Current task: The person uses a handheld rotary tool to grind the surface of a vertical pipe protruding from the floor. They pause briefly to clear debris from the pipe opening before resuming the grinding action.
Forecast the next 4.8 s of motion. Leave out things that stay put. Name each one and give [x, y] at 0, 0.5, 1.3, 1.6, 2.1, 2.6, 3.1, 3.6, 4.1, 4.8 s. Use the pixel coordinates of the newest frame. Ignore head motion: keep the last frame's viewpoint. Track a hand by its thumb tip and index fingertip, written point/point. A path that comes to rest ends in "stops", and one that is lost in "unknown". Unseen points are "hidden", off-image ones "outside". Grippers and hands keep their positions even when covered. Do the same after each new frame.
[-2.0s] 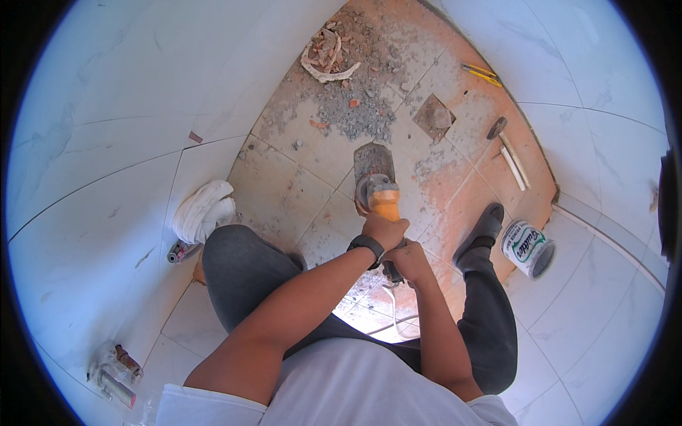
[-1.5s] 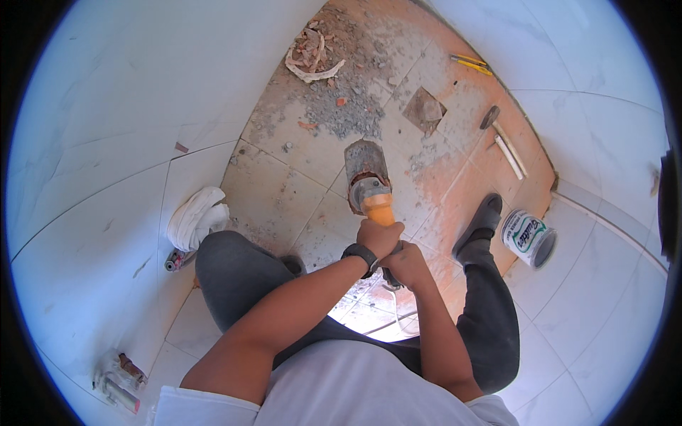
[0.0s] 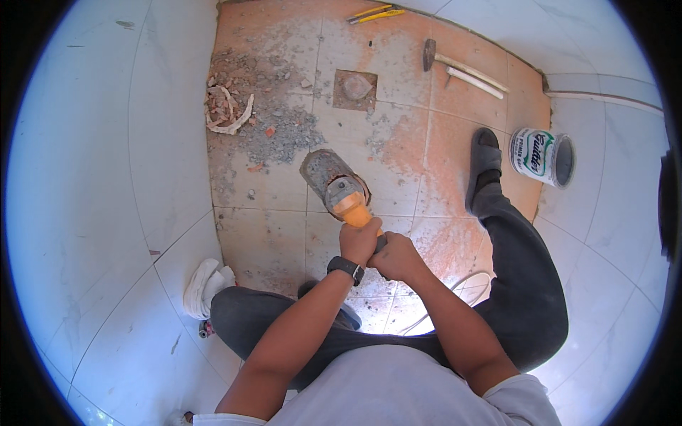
orange angle grinder: [357, 215] [356, 213] [357, 212] [359, 211] [352, 213] [351, 211] [355, 210] [374, 193] [361, 191] [361, 191]
left hand: [376, 219]/[374, 224] [376, 216]/[373, 220] [378, 215]/[375, 219] [380, 214]/[377, 219] [373, 217]/[369, 221] [370, 214]/[367, 219] [377, 213]/[374, 217] [394, 196]/[389, 202] [378, 184]/[379, 200] [379, 182]/[382, 198]
right hand: [364, 262]/[381, 252] [364, 261]/[382, 251] [366, 260]/[384, 249] [368, 260]/[386, 249] [363, 262]/[379, 254] [358, 257]/[373, 254] [366, 259]/[382, 254] [386, 244]/[399, 227] [384, 229]/[394, 213] [386, 228]/[398, 209]

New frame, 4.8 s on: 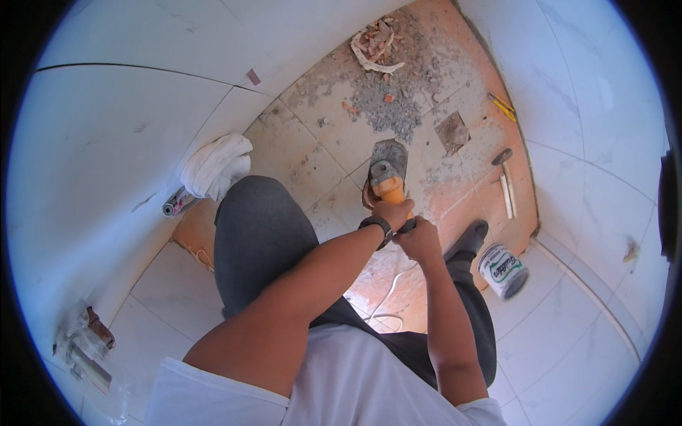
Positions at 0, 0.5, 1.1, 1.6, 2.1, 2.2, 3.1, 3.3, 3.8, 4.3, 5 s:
orange angle grinder: [392, 196] [412, 196] [403, 191] [413, 176] [401, 178] stops
left hand: [412, 202]/[395, 213] [430, 199]/[408, 209] [423, 190]/[407, 187] [434, 173]/[418, 180] [422, 173]/[416, 175] [422, 173]/[415, 176] [420, 173]/[412, 178] stops
right hand: [395, 238]/[410, 230] [411, 241]/[428, 233] [424, 234]/[432, 216] [433, 219]/[441, 205] [420, 218]/[429, 208] stops

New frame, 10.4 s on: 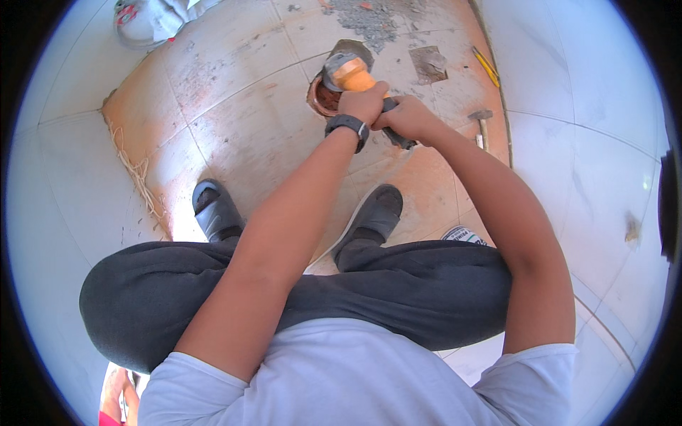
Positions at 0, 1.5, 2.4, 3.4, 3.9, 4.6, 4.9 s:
left hand: [382, 85]/[370, 98] [390, 80]/[384, 94] [386, 81]/[380, 97] [391, 84]/[387, 98] [386, 78]/[378, 96] [388, 81]/[377, 98] [388, 84]/[378, 102]

